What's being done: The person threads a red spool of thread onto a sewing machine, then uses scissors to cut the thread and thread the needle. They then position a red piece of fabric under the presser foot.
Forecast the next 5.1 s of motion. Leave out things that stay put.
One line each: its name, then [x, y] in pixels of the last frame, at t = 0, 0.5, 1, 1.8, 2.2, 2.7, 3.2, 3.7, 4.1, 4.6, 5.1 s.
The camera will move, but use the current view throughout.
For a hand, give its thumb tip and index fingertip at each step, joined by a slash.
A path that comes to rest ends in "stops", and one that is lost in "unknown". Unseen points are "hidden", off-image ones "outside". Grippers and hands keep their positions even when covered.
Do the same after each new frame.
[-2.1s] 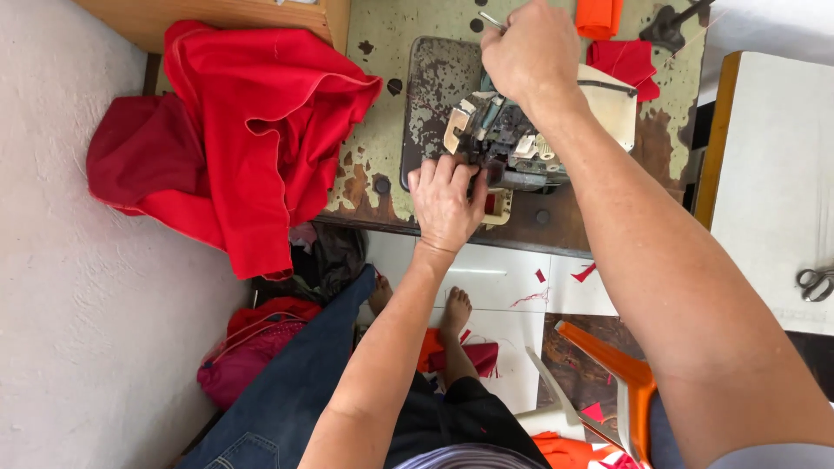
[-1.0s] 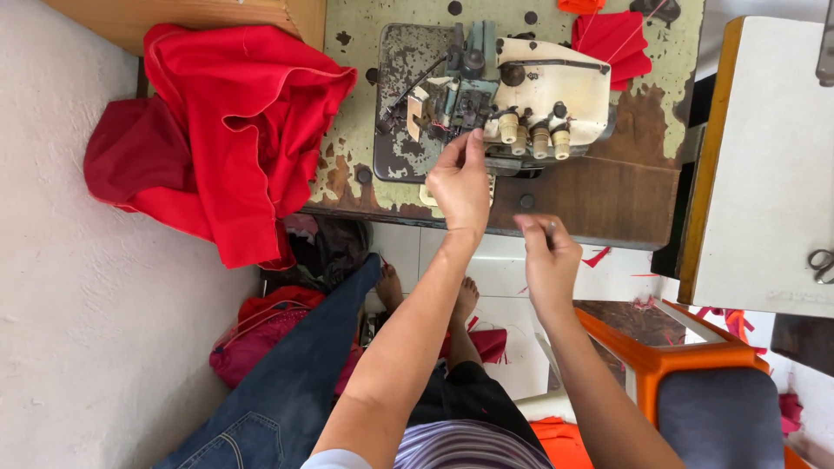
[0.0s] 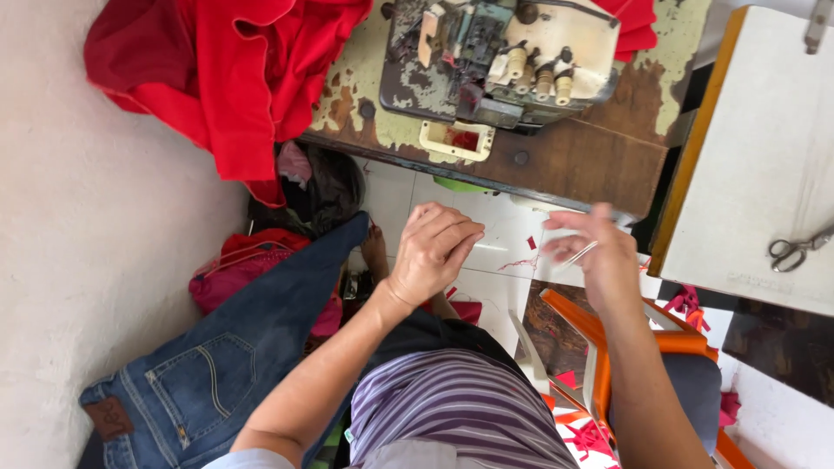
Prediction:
metal tweezers: [577, 255] [546, 216] [486, 170] [468, 148] [465, 152] [458, 148] [459, 105] [458, 105] [459, 106] [460, 109] [447, 129]
red thread: [490, 238] [434, 189] [432, 146] [431, 128] [426, 128] [442, 113] [451, 58] [454, 58] [456, 60] [441, 71] [425, 82]
left hand: [480, 233]/[483, 231] [431, 192]/[435, 188] [423, 155]/[431, 144] [432, 142]/[439, 133] [422, 135]/[436, 125] [440, 112]/[448, 121] [428, 103]/[434, 86] [420, 99]/[428, 81] [373, 124]/[384, 114] [356, 174]/[363, 170] [410, 96]/[414, 93]
right hand: [602, 207]/[553, 216] [549, 212]/[535, 196] [475, 171]/[478, 162] [450, 141]/[455, 136] [447, 143]/[451, 137] [446, 131]/[449, 131] [456, 90]/[455, 93] [457, 89]/[457, 89] [457, 90]/[458, 91] [458, 91]/[460, 92] [440, 114]/[440, 114]

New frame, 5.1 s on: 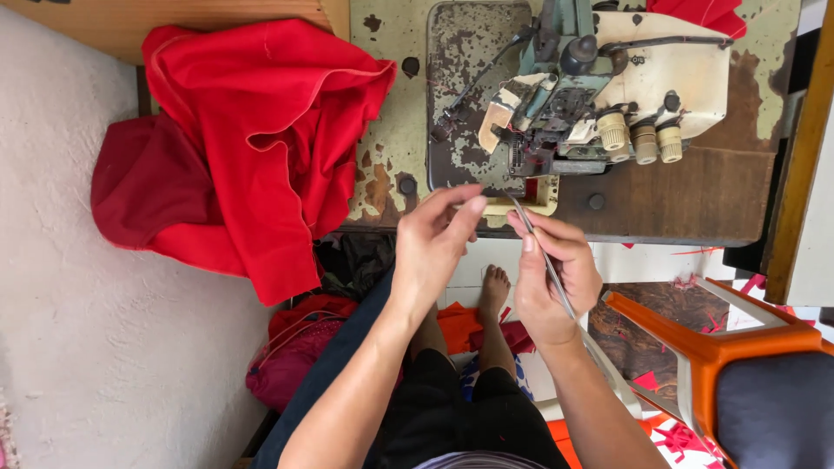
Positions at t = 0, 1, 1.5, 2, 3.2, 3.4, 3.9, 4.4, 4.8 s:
metal tweezers: [542, 253] [555, 259] [535, 208] [534, 201] [547, 247] [556, 239] [565, 251] [562, 246] [537, 220]
red thread: [495, 189] [510, 193] [523, 146] [526, 143] [510, 175] [523, 177] [523, 191] [520, 186] [526, 165]
left hand: [477, 206]/[477, 193] [467, 192]/[489, 192] [522, 203]/[526, 180] [521, 194]/[525, 175] [500, 163]/[514, 182] [514, 173]/[517, 189] [515, 180]/[524, 196] [490, 184]/[518, 189] [496, 201]/[509, 187]
right hand: [527, 233]/[528, 233] [541, 238]/[543, 242] [529, 188]/[527, 192] [529, 180]/[527, 182] [530, 224]/[536, 228] [538, 219]/[542, 222] [545, 231]/[542, 228] [546, 226]/[544, 224] [528, 195]/[525, 190]

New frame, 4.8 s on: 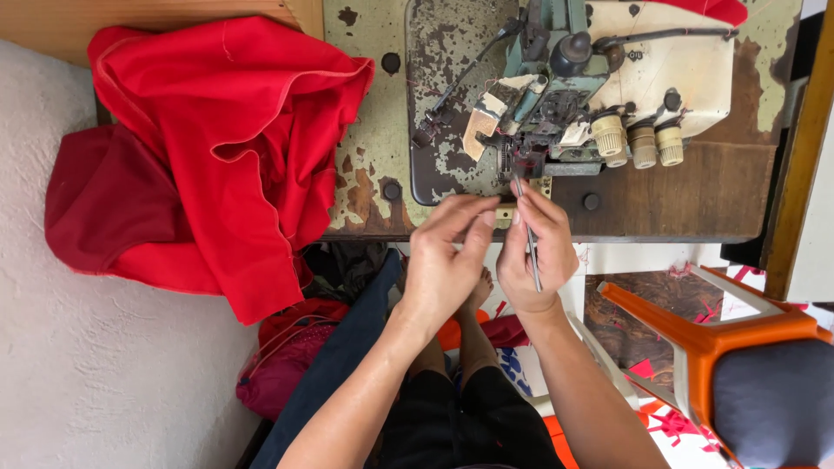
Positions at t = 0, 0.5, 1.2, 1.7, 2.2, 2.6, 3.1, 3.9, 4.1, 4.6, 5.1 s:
metal tweezers: [529, 234] [523, 220] stops
red thread: [516, 175] [518, 159] [520, 148] [519, 148] [521, 150] [523, 150] [522, 149] hidden hidden hidden hidden
cream hinged needle cover: [483, 124] [483, 124] [483, 124] [483, 124] [483, 124] [483, 124] [483, 124] [553, 129] stops
left hand: [485, 213]/[499, 197] [503, 207]/[516, 188] [502, 208]/[517, 188] [503, 208]/[517, 189] [503, 208]/[516, 189] [505, 209]/[517, 191] [504, 207]/[515, 188] [479, 147]/[497, 134] [501, 139]/[507, 137] [505, 140]/[498, 147] [497, 134]/[499, 130]
right hand: [519, 208]/[516, 202] [514, 193]/[516, 184] [516, 192]/[518, 184] [517, 192]/[518, 184] [518, 191]/[521, 183] [520, 194]/[522, 186] [520, 190]/[521, 182] [524, 189]/[524, 179] [522, 189]/[524, 178] [521, 189]/[523, 178] [519, 194]/[525, 185]

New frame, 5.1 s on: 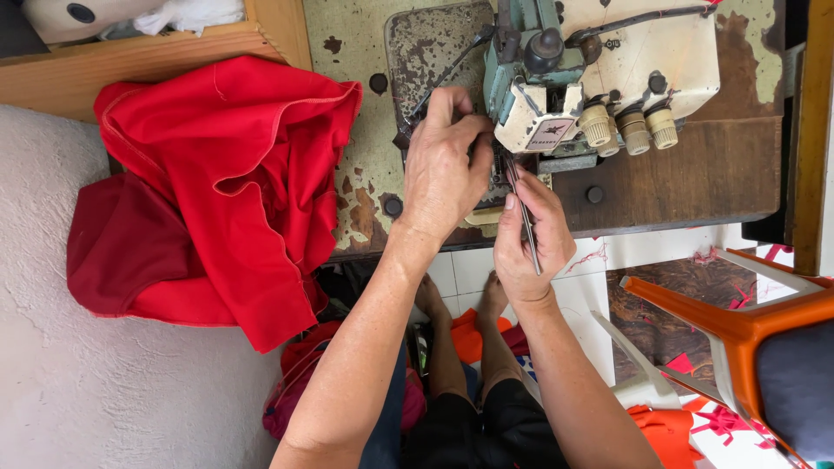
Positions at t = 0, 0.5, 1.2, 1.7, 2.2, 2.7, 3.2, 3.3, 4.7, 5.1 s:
metal tweezers: [524, 214] [524, 215] [525, 211] [528, 212] [543, 244] [594, 257] [537, 197] [539, 190] [527, 242] [528, 197]
red thread: hidden hidden hidden hidden [480, 144] [486, 132] hidden hidden [449, 146] [437, 142]
left hand: [487, 137]/[488, 133] [494, 144]/[494, 137] [492, 140]/[481, 148] [485, 139]/[483, 142] [460, 153]/[468, 147] [488, 150]/[481, 120] [486, 134]/[478, 134] [486, 137]/[478, 138] [394, 159]/[410, 163] [346, 162]/[349, 164]
right hand: [515, 194]/[520, 184] [514, 194]/[519, 184] [517, 197]/[522, 183] [519, 198]/[523, 185] [528, 225]/[532, 215] [609, 221]/[568, 233] [509, 176]/[521, 163] [510, 169]/[519, 158] [499, 223]/[495, 219] [513, 188]/[516, 174]

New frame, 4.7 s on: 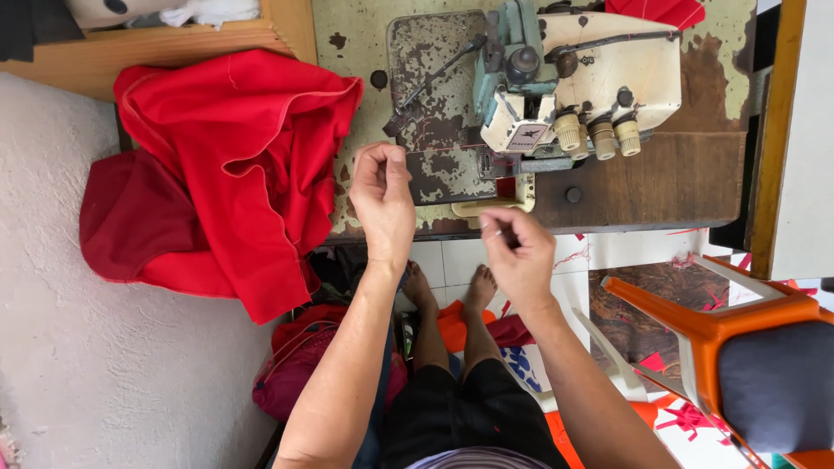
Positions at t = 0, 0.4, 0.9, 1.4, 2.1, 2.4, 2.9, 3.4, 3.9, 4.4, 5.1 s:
metal tweezers: [506, 234] [509, 194] [543, 301] [563, 350] [596, 352] [617, 320] [663, 286] [667, 306] [636, 329] [639, 345] [664, 324]
red thread: [440, 145] [429, 140] [473, 151] [457, 155] [432, 162] [439, 147] [438, 158] [441, 120] [437, 99] [429, 69] [429, 69]
dark metal presser foot arm: [434, 78] [434, 78] [434, 78] [434, 78] [434, 78] [434, 78] [434, 78] [424, 23] [446, 13] [443, 19] [440, 21]
left hand: [391, 154]/[405, 158] [347, 154]/[350, 155] [466, 158]/[469, 133] [461, 172]/[468, 168] [396, 162]/[363, 111] [389, 145]/[389, 147] [383, 167]/[393, 172] [381, 78]/[379, 83] [383, 48]/[381, 58] [354, 16]/outside outside
right hand: [482, 216]/[478, 213] [496, 186]/[499, 173] [527, 293]/[522, 285] [546, 344]/[542, 336] [582, 350]/[576, 343] [605, 324]/[598, 321] [650, 287]/[646, 290] [654, 309]/[665, 325] [625, 331]/[619, 342] [626, 345]/[623, 363] [650, 330]/[655, 349]

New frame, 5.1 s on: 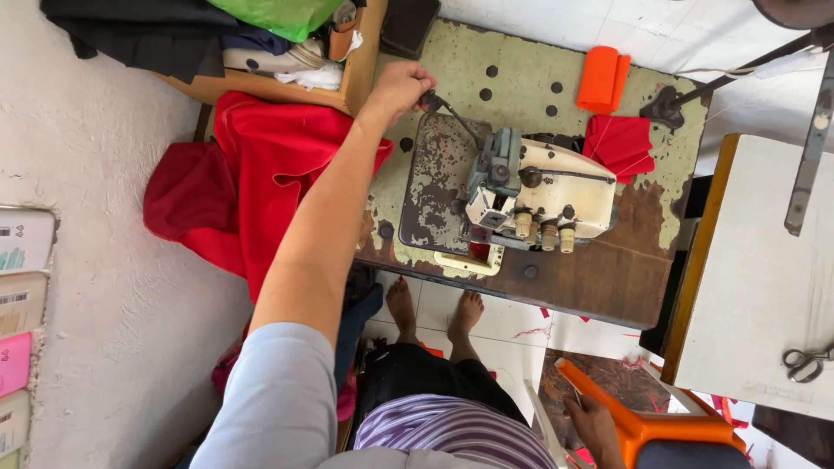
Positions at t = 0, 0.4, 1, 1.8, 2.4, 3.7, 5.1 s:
metal tweezers: [579, 397] [575, 398] [518, 196] [481, 119] [569, 267] [582, 249] hidden
dark metal presser foot arm: [457, 119] [439, 144] [454, 198] [463, 212] hidden hidden hidden
red fabric garment: [267, 185] [267, 185] [267, 185] [267, 185] [267, 185] [267, 185] [290, 186]
left hand: [425, 82]/[434, 86] [390, 145]/[399, 137] [447, 212]/[443, 208] [453, 217]/[455, 217] [506, 229]/[467, 192] [494, 300]/[491, 280] [267, 283]/[274, 284]
right hand: [566, 399]/[567, 417] [565, 402]/[565, 417] [494, 200]/[501, 196] [477, 120]/[482, 144] [574, 276]/[571, 265] [603, 211]/[597, 207] outside

